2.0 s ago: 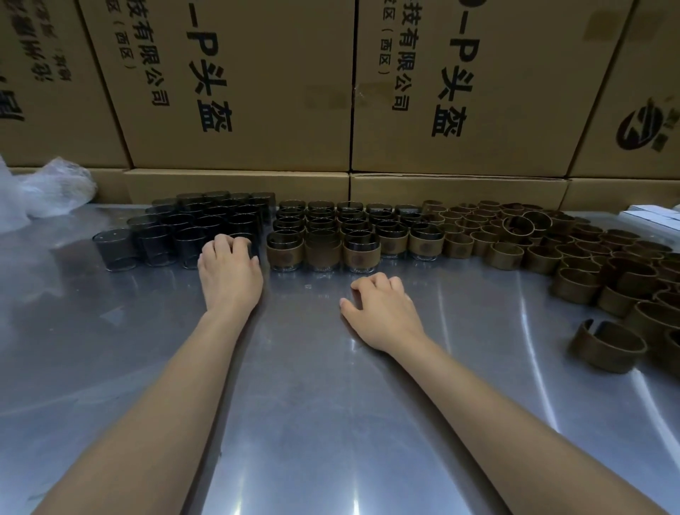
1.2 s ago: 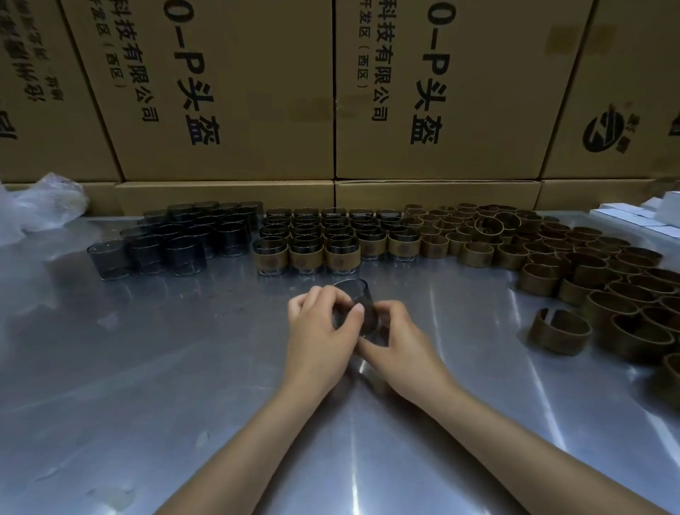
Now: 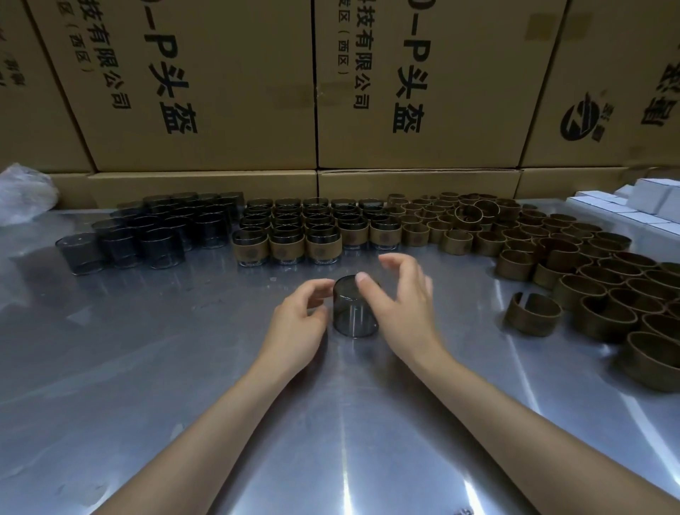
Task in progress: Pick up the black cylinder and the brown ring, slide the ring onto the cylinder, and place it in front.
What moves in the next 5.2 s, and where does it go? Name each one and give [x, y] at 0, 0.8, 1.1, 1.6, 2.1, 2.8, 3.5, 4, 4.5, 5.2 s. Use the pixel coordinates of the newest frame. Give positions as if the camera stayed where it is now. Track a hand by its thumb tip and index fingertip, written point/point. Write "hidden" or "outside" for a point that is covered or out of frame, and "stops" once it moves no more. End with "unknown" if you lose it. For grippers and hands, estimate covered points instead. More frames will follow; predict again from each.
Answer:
brown ring: [532, 314] [448, 297] [412, 298] [387, 267] [350, 314] [359, 268] [358, 276] [352, 270] [359, 268] [349, 284]
left hand: [319, 309]/[339, 283] [326, 307]/[345, 287] [326, 307]/[346, 287] [377, 298]/[357, 239] [355, 288]/[351, 288] [338, 265]/[350, 256] [347, 278]/[361, 267] [339, 266]/[349, 274] [345, 258]/[364, 262] [335, 264]/[325, 257]
right hand: [359, 275]/[376, 255] [405, 295]/[388, 275] [387, 303]/[401, 266] [366, 260]/[396, 230] [342, 274]/[354, 237] [379, 252]/[369, 276] [362, 270]/[365, 271] [352, 264]/[353, 276] [377, 254]/[353, 268] [359, 267]/[331, 267]

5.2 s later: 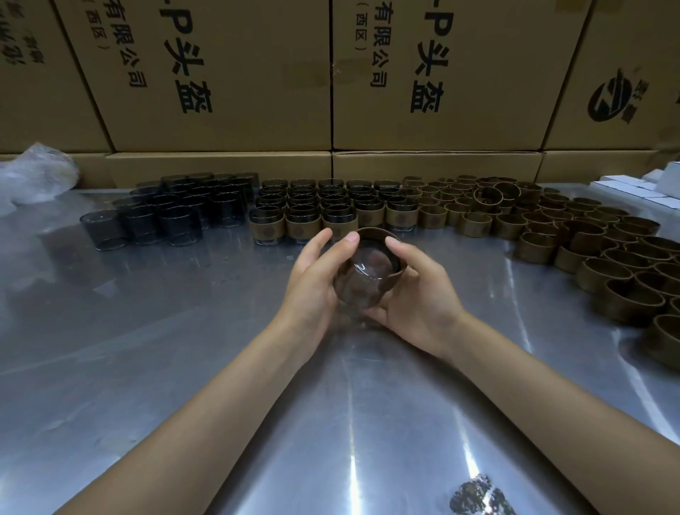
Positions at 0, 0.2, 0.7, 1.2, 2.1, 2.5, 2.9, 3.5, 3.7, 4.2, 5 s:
black translucent cylinder: [365, 276] [359, 279] [371, 265] [374, 256] [374, 301] [358, 287] [381, 251] [377, 232] [377, 231] [376, 231] [375, 226]
brown ring: [371, 257] [364, 258] [373, 263] [375, 262] [374, 285] [359, 292] [381, 253] [378, 234] [378, 233] stops
left hand: [355, 239]/[344, 234] [353, 243]/[338, 240] [352, 243]/[377, 265] [338, 233]/[382, 253] [345, 235]/[365, 281] [332, 243]/[343, 266] [283, 228]/[277, 217] [261, 236]/[250, 218] [260, 237]/[250, 219] [258, 235]/[245, 218] [211, 236]/[206, 216]
right hand: [380, 242]/[350, 244] [375, 254]/[345, 261] [390, 260]/[354, 259] [406, 228]/[355, 246] [390, 224]/[386, 274] [348, 296]/[373, 283] [366, 245]/[396, 227] [371, 231]/[398, 215] [374, 231]/[400, 216] [373, 231]/[401, 213] [319, 294]/[333, 277]

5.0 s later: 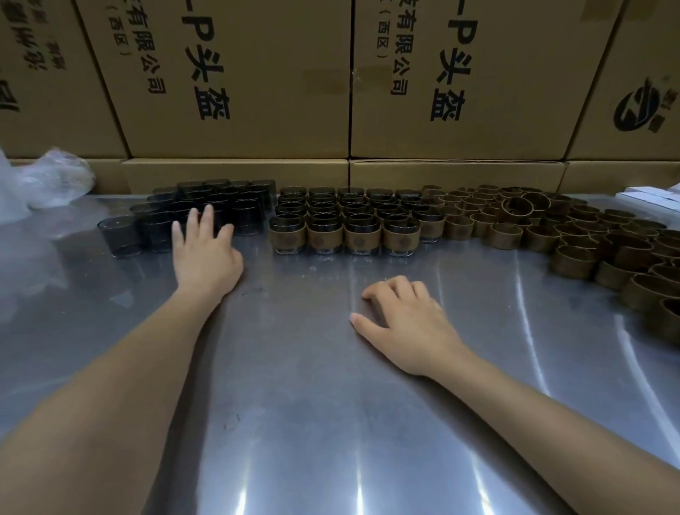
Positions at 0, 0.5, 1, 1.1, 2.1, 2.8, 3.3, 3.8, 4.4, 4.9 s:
black translucent cylinder: [198, 227] [227, 238] [373, 285] [380, 284] [396, 282] [394, 285] [395, 285] [399, 289] [407, 293] [407, 293]
brown ring: [574, 261] [574, 261] [574, 261] [574, 261] [574, 261] [574, 261] [558, 250] [436, 265] [413, 265] [413, 265]
left hand: [231, 245]/[227, 224] [242, 261]/[240, 256] [375, 299]/[391, 286] [389, 291]/[404, 281] [396, 307]/[381, 280] [398, 297]/[376, 271] [399, 298]/[378, 272] [409, 305]/[380, 280] [404, 262]/[402, 251] [411, 270]/[401, 253]
right hand: [350, 310]/[361, 290] [350, 309]/[361, 291] [360, 310]/[368, 282] [372, 304]/[375, 284] [372, 280]/[396, 258] [518, 273]/[542, 263] [519, 261]/[539, 257] [423, 282]/[438, 261] [410, 294]/[415, 253] [416, 275]/[426, 230]

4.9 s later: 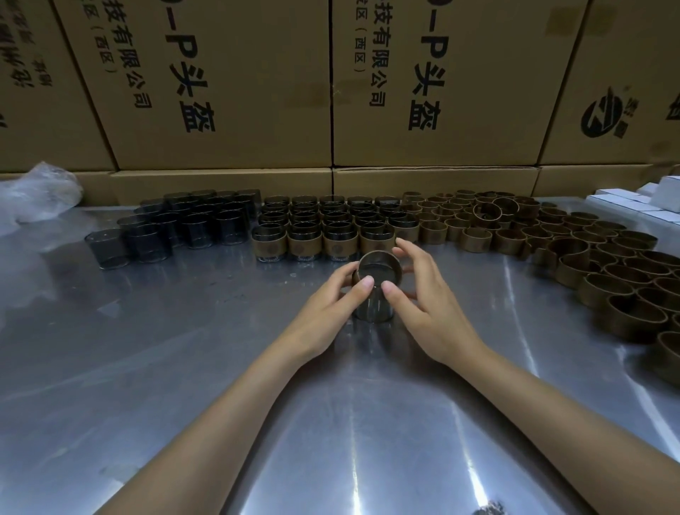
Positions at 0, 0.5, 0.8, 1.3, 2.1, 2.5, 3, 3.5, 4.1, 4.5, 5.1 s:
black translucent cylinder: [374, 295] [377, 295] [378, 298] [390, 290] [401, 286] [400, 286] [388, 280] [396, 272] [382, 318] [395, 327] [368, 312]
brown ring: [378, 271] [380, 274] [380, 268] [389, 262] [400, 258] [400, 267] [391, 267] [398, 279] [383, 312] [395, 317] [369, 313]
left hand: [375, 275]/[371, 260] [371, 278]/[374, 271] [371, 264]/[389, 282] [379, 264]/[390, 273] [380, 260]/[409, 265] [376, 264]/[395, 259] [372, 257]/[388, 269] [371, 268]/[394, 271] [348, 244]/[369, 303] [364, 252]/[363, 308] [344, 252]/[358, 294]
right hand: [382, 279]/[392, 238] [380, 280]/[379, 258] [384, 264]/[368, 262] [395, 254]/[376, 264] [421, 249]/[393, 256] [417, 250]/[398, 250] [407, 260]/[372, 280] [432, 264]/[387, 264] [404, 251]/[402, 301] [411, 248]/[416, 305] [364, 298]/[383, 303]

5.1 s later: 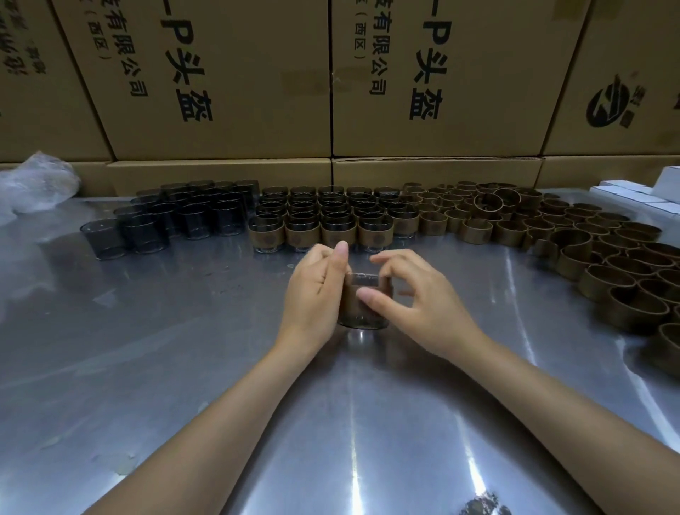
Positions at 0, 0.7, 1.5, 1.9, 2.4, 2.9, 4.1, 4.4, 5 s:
black translucent cylinder: [363, 302] [411, 257] [410, 234] stops
brown ring: [363, 303] [410, 260] [411, 237] stops
black translucent cylinder: [146, 234] [146, 234] [146, 234] [146, 234] [146, 234] [146, 234] [161, 231] [197, 245] [357, 271]
left hand: [341, 241]/[354, 284] [232, 234]/[260, 237] [257, 234]/[245, 222] [256, 236]/[241, 220] [251, 238]/[236, 220] [227, 261]/[237, 249] [198, 245]/[181, 258] [232, 263]/[221, 269] [363, 305]/[379, 285]
right hand: [360, 288]/[380, 294] [406, 261]/[424, 232] [418, 237]/[436, 219] [416, 236]/[436, 218] [416, 235]/[443, 218] [384, 280]/[385, 256] [327, 310]/[328, 292] [327, 308]/[331, 292] [347, 296]/[358, 247]

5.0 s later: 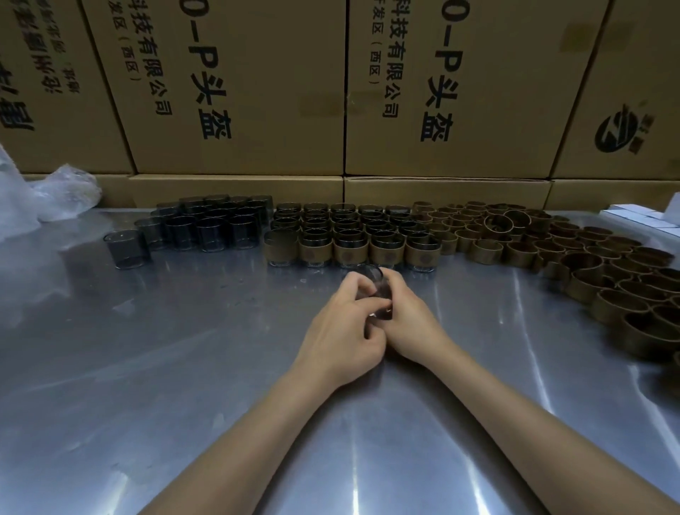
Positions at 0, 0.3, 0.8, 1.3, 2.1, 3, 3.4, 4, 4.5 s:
black translucent cylinder: [371, 289] [376, 283] [385, 286] [380, 301] [381, 300] [381, 302] stops
brown ring: [618, 307] [618, 307] [618, 307] [618, 307] [592, 300] [434, 267] [385, 279] [381, 283] [377, 275]
left hand: [376, 322]/[392, 303] [377, 312]/[393, 280] [376, 307]/[364, 281] [373, 319]/[359, 284] [364, 315]/[359, 285] [369, 318]/[364, 283] [352, 274]/[351, 260] [373, 284]/[381, 270] [362, 270]/[382, 272]
right hand: [360, 313]/[371, 265] [361, 305]/[380, 271] [368, 289]/[389, 249] [373, 274]/[390, 252] [527, 297]/[548, 278] [417, 278]/[441, 240] [372, 300]/[382, 252] [383, 288]/[383, 253] [387, 272]/[380, 263]

